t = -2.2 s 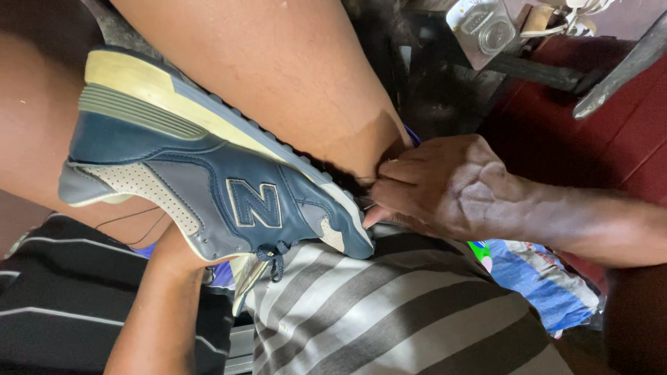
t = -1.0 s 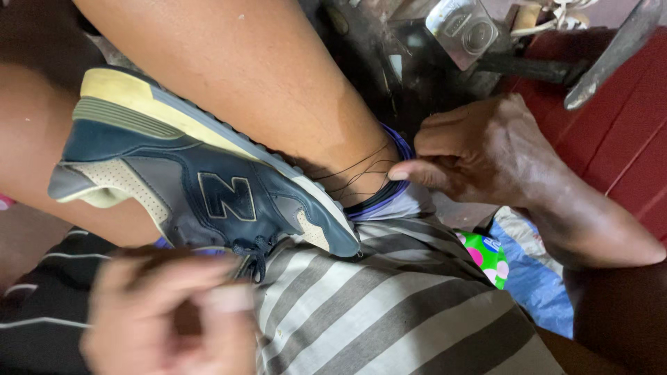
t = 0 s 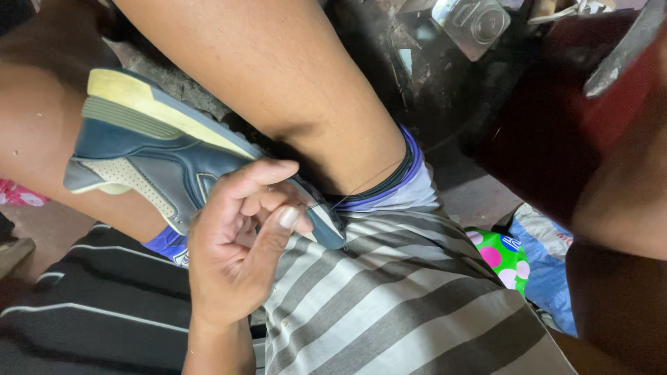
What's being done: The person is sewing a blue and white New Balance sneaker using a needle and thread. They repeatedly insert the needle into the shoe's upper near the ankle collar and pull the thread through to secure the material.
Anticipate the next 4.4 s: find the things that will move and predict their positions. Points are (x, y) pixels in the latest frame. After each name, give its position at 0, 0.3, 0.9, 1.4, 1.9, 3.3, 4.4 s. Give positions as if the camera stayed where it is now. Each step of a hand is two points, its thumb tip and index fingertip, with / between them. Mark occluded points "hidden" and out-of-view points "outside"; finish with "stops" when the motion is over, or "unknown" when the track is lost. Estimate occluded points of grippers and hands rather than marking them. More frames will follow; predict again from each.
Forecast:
blue and grey New Balance sneaker: (185, 167) (192, 160) (195, 156) (196, 158) (186, 164) (204, 168) (245, 164)
wooden-handled stitching awl needle: (392, 192) (382, 203) (403, 198) (401, 191) hidden (388, 192) (384, 188)
black sewing thread: (349, 195) (332, 207) (357, 223) (352, 222) (355, 221) (362, 171) (357, 180)
left hand: (296, 210)/(285, 169) (299, 200)/(298, 154) (346, 222)/(333, 136) (360, 237)/(344, 132) (366, 239)/(334, 115) (180, 224)/(183, 214) (233, 213)/(225, 210)
right hand: (421, 178)/(416, 142) (363, 226)/(349, 195) (363, 227)/(367, 214) (359, 210)/(359, 196) unknown

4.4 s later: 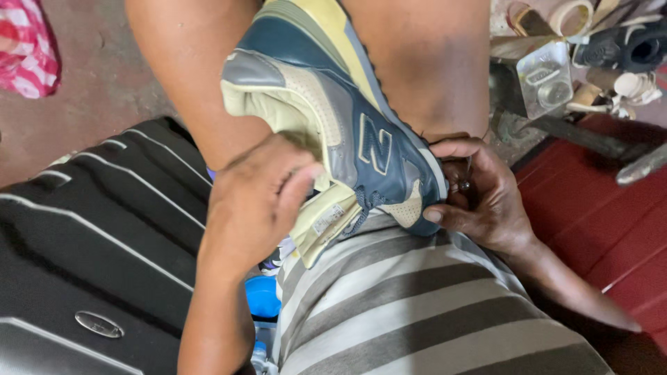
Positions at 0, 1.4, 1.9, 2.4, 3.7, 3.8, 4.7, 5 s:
blue and grey New Balance sneaker: (339, 120) (299, 107) (267, 120) (262, 125) (270, 126) (270, 130) (293, 153) (295, 152)
wooden-handled stitching awl needle: (463, 185) (440, 185) (470, 176) (505, 167) (485, 157) (512, 160) hidden hidden
black sewing thread: (467, 167) (459, 131) (430, 157) (448, 130) (451, 150) (484, 119) (468, 141) (468, 141)
left hand: (317, 166)/(307, 161) (250, 181)/(249, 168) (307, 194)/(306, 170) (289, 215)/(296, 190) (354, 242)/(349, 212) (350, 246)/(344, 211) (337, 282)/(335, 207) (343, 269)/(338, 203)
right hand: (426, 213)/(433, 149) (402, 217)/(404, 155) (448, 239)/(438, 161) (480, 176)/(479, 180) (487, 134)/(462, 159) (520, 133)/(479, 152) (448, 269)/(425, 242) (448, 269)/(423, 243)

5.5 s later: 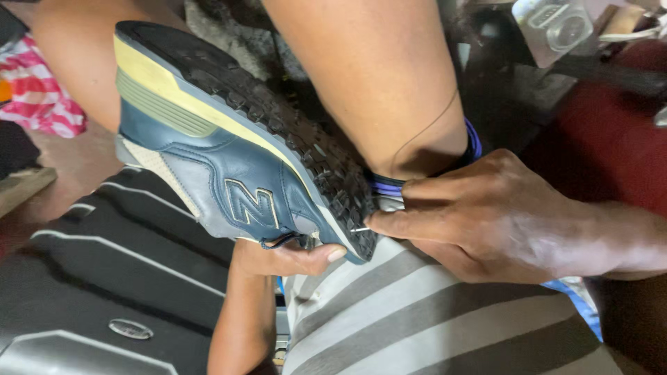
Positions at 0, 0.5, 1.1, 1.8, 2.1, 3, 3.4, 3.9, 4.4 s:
blue and grey New Balance sneaker: (235, 151) (225, 143) (223, 138) (228, 137) (220, 130) (251, 140) (274, 127) (255, 138) (237, 132)
wooden-handled stitching awl needle: (362, 229) (358, 208) (361, 199) hidden hidden hidden (407, 177) (392, 189) hidden
black sewing thread: (425, 127) (425, 127) (425, 127) (425, 127) (425, 127) (173, 192) (161, 190) (190, 236) (181, 186)
left hand: (334, 250)/(323, 200) (307, 211)/(335, 215) (325, 226)/(339, 213) (338, 226)/(345, 205) (338, 213)/(346, 201) (163, 203)/(144, 200) (260, 207)/(237, 187) (177, 216)/(193, 214) (286, 204)/(284, 166)
right hand: (416, 243)/(376, 224) (394, 212)/(367, 199) (392, 211)/(366, 191) (386, 200)/(369, 189) (385, 182)/(376, 185) (401, 183)/(389, 180) (422, 178)/(404, 172) (410, 188)/(389, 184) (403, 182)/(383, 179)

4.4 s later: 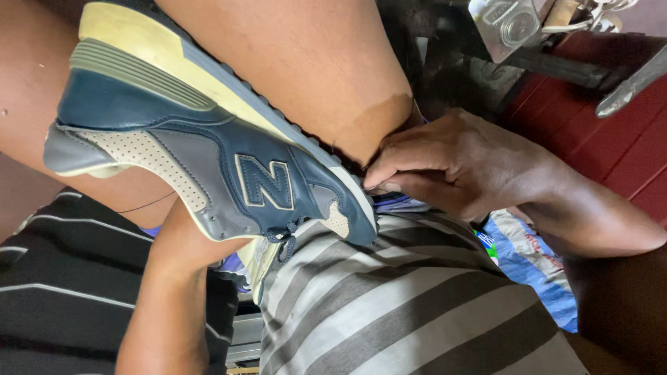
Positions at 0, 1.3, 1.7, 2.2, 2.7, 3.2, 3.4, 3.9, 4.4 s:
blue and grey New Balance sneaker: (208, 141) (202, 144) (201, 146) (199, 139) (212, 141) (217, 136) (211, 136) (199, 135) (195, 136)
wooden-handled stitching awl needle: hidden (365, 190) (372, 182) (437, 149) (427, 167) (416, 186) (412, 194) (427, 176) hidden
black sewing thread: (146, 205) (389, 135) (387, 143) (382, 152) (385, 166) (405, 149) (388, 191) (378, 207) (393, 174)
left hand: (267, 215)/(261, 175) (249, 227)/(240, 188) (245, 229)/(236, 188) (243, 237)/(226, 180) (280, 239)/(261, 217) (373, 185)/(368, 171) (340, 183)/(337, 163) (388, 230)/(376, 113) (395, 236)/(367, 95)
right hand: (392, 182)/(373, 181) (380, 195)/(384, 185) (372, 208)/(406, 176) (396, 174)/(451, 140) (410, 171)/(457, 151) (398, 221)/(412, 179) (377, 203)/(365, 179) (388, 201)/(389, 194) unknown

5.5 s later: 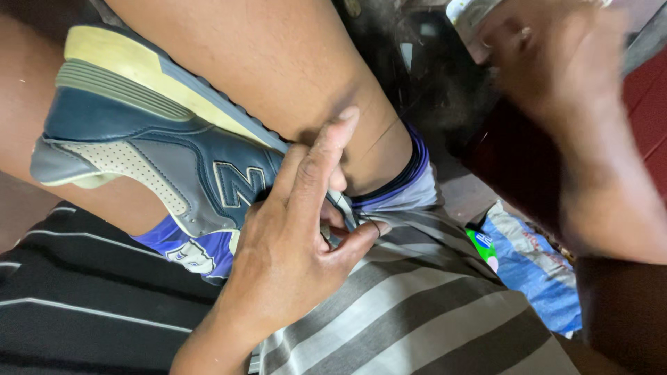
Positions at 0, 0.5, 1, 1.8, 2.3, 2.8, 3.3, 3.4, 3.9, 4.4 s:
blue and grey New Balance sneaker: (177, 146) (186, 146) (197, 151) (203, 149) (197, 152) (200, 155) (209, 166) (210, 168) (199, 161) (212, 197)
wooden-handled stitching awl needle: (524, 35) (458, 119) (392, 201) (370, 190) (402, 168) (443, 139) (368, 210) (364, 207) (368, 169) (469, 194)
black sewing thread: (370, 214) (376, 218) (390, 142) (386, 128) (373, 155) (385, 174) (382, 127) (382, 127) (369, 146) (423, 125)
left hand: (382, 235)/(344, 108) (384, 229)/(346, 109) (228, 223)/(224, 217) (210, 239)/(203, 235) (252, 225)/(242, 202) (253, 231)/(253, 209) (264, 249)/(250, 206) (262, 255)/(237, 198) (315, 231)/(296, 204) (289, 302)/(231, 225)
right hand: (490, 38)/(494, 43) (392, 194)/(372, 171) (368, 235)/(349, 170) (338, 231)/(329, 163) (375, 226)/(360, 139) (412, 159)/(419, 172) (328, 218)/(354, 218) (325, 215)/(350, 217) (372, 153)/(357, 185) (414, 196)/(394, 184)

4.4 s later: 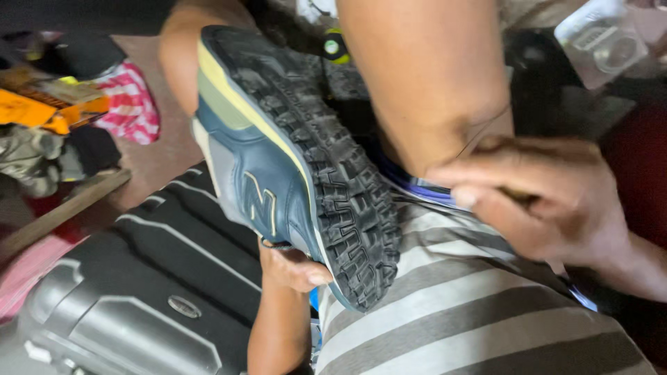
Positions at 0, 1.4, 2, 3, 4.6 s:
blue and grey New Balance sneaker: (287, 172) (276, 148) (280, 138) (282, 136) (327, 145)
wooden-handled stitching awl needle: (513, 194) (375, 215) hidden hidden hidden
black sewing thread: (482, 130) (420, 133) (420, 133) (420, 133) (248, 180)
left hand: (331, 270)/(297, 196) (364, 238)/(343, 193) (364, 214)/(349, 190) (373, 212)/(364, 192) (316, 199)/(308, 181)
right hand: (458, 190)/(440, 175) (415, 228)/(388, 209) (427, 198)/(394, 182) (405, 180)/(404, 180) (472, 176)/(452, 167)

